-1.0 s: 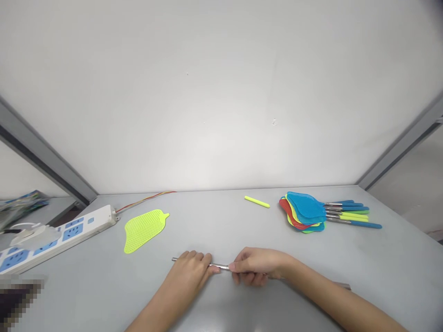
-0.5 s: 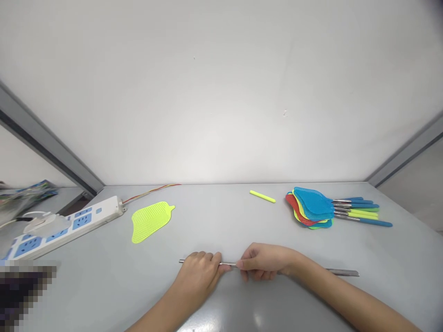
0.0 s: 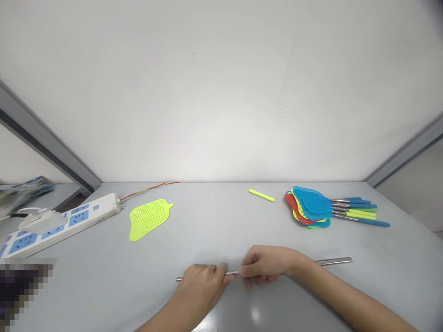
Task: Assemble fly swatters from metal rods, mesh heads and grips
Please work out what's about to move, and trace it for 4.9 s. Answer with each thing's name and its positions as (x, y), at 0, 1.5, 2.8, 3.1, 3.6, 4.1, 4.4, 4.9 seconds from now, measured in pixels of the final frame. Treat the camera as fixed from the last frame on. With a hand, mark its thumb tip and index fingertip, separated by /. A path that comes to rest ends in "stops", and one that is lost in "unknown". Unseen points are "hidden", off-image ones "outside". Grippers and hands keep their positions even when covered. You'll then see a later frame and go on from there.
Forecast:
telescopic metal rod: (264, 269) (270, 283) (269, 261) (272, 262) (274, 263) (275, 264) (277, 265) (278, 269)
left hand: (227, 275)/(218, 282) (224, 290)/(227, 299) (214, 246)/(205, 256) (217, 248)/(207, 257) (218, 257)/(211, 267) (225, 267)/(218, 278) (225, 268)/(218, 278) (227, 273)/(220, 285)
right hand: (240, 273)/(249, 290) (237, 287)/(249, 306) (240, 251)/(244, 272) (241, 252)/(245, 271) (244, 260)/(252, 277) (247, 268)/(254, 282) (247, 269)/(254, 284) (244, 276)/(253, 288)

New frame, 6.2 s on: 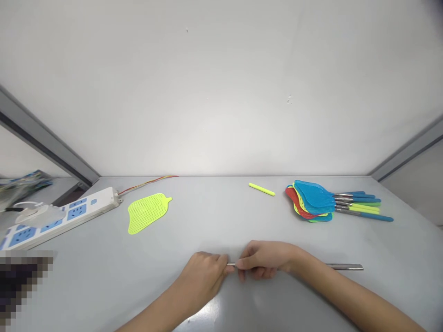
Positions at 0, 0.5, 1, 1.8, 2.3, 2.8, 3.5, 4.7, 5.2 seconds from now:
telescopic metal rod: (276, 266) (265, 259) (246, 238) (244, 232) (244, 231) (246, 234) (248, 237) (250, 240) (250, 241)
left hand: (230, 265)/(223, 276) (221, 252)/(212, 265) (206, 235)/(198, 245) (199, 231)/(192, 241) (200, 233)/(191, 245) (206, 237)/(198, 249) (209, 241)/(200, 255) (213, 245)/(203, 258) (213, 247)/(204, 259)
right hand: (237, 266)/(244, 284) (240, 248)/(240, 269) (251, 234)/(254, 251) (259, 232)/(262, 246) (259, 231)/(265, 245) (260, 231)/(266, 246) (261, 234)/(269, 248) (257, 241)/(268, 253) (255, 243)/(267, 253)

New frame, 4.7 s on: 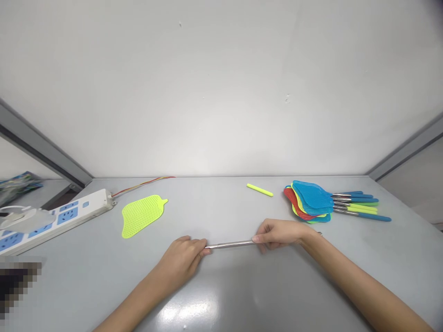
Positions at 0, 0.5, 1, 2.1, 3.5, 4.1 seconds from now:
left hand: (209, 249)/(200, 262) (210, 250)/(201, 263) (212, 250)/(202, 264) (210, 245)/(207, 254) (213, 250)/(208, 264) (209, 250)/(207, 263)

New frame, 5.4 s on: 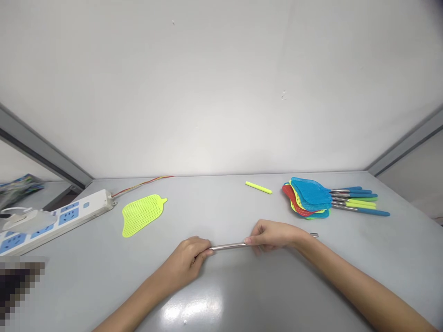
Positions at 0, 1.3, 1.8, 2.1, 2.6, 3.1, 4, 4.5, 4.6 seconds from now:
telescopic metal rod: (247, 243) (233, 231) (208, 235) (218, 236) (248, 229) (248, 234) (247, 241) (247, 245) (248, 246)
left hand: (212, 249)/(208, 262) (184, 226)/(186, 223) (151, 197)/(162, 197) (191, 176)/(200, 184) (246, 158)/(253, 184) (243, 164)/(246, 192) (243, 174)/(246, 202) (245, 181)/(247, 207) (246, 181)/(247, 209)
right hand: (247, 246)/(260, 256) (248, 231)/(249, 248) (235, 260)/(235, 274) (224, 282)/(247, 290) (232, 265)/(253, 285) (231, 279)/(255, 289) (231, 285)/(255, 292) stops

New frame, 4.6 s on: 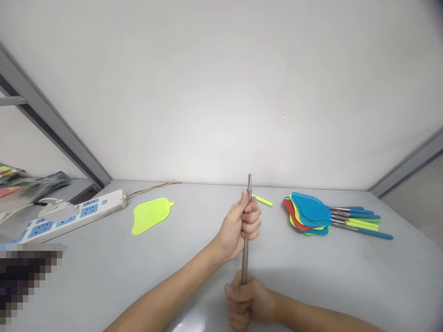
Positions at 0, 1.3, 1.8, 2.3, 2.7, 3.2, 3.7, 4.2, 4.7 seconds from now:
telescopic metal rod: (246, 249) (246, 256) (245, 256) (245, 257) (243, 258) (243, 262) (245, 268) (243, 265) (240, 260)
left hand: (247, 189)/(247, 214) (250, 201)/(249, 226) (244, 202)/(248, 228) (243, 205)/(248, 231) (243, 209)/(245, 233) (240, 214)/(246, 240) (244, 224)/(247, 251) (241, 225)/(249, 251) (241, 221)/(253, 228)
right hand: (227, 288)/(249, 303) (225, 292)/(249, 304) (224, 290)/(249, 305) (225, 290)/(248, 304) (224, 286)/(247, 302) (224, 294)/(246, 306) (225, 300)/(247, 302) (224, 294)/(247, 300) (222, 285)/(246, 296)

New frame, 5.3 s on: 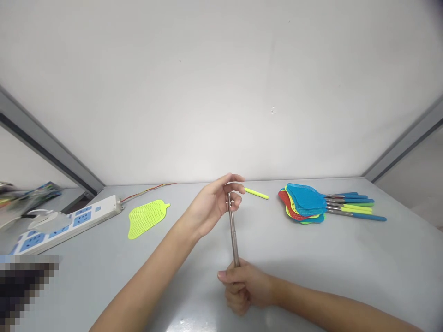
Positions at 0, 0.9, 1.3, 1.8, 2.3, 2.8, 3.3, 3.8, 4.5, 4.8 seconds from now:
telescopic metal rod: (235, 251) (237, 250) (238, 254) (238, 258) (237, 262) (236, 260) (236, 257) (236, 259) (234, 262) (229, 264)
left hand: (231, 176)/(242, 181) (245, 181)/(239, 194) (249, 187)/(238, 201) (251, 193)/(239, 206) (249, 205)/(237, 218) (239, 199)/(238, 215) (233, 204)/(245, 213) (237, 214)/(238, 230) (231, 226)/(236, 244) (220, 230)/(228, 247)
right hand: (219, 275)/(244, 285) (220, 272)/(243, 287) (219, 271)/(243, 288) (219, 273)/(244, 289) (219, 276)/(243, 291) (218, 273)/(242, 288) (222, 268)/(242, 277) (224, 278)/(242, 279) (219, 282)/(243, 284) (216, 284)/(242, 285)

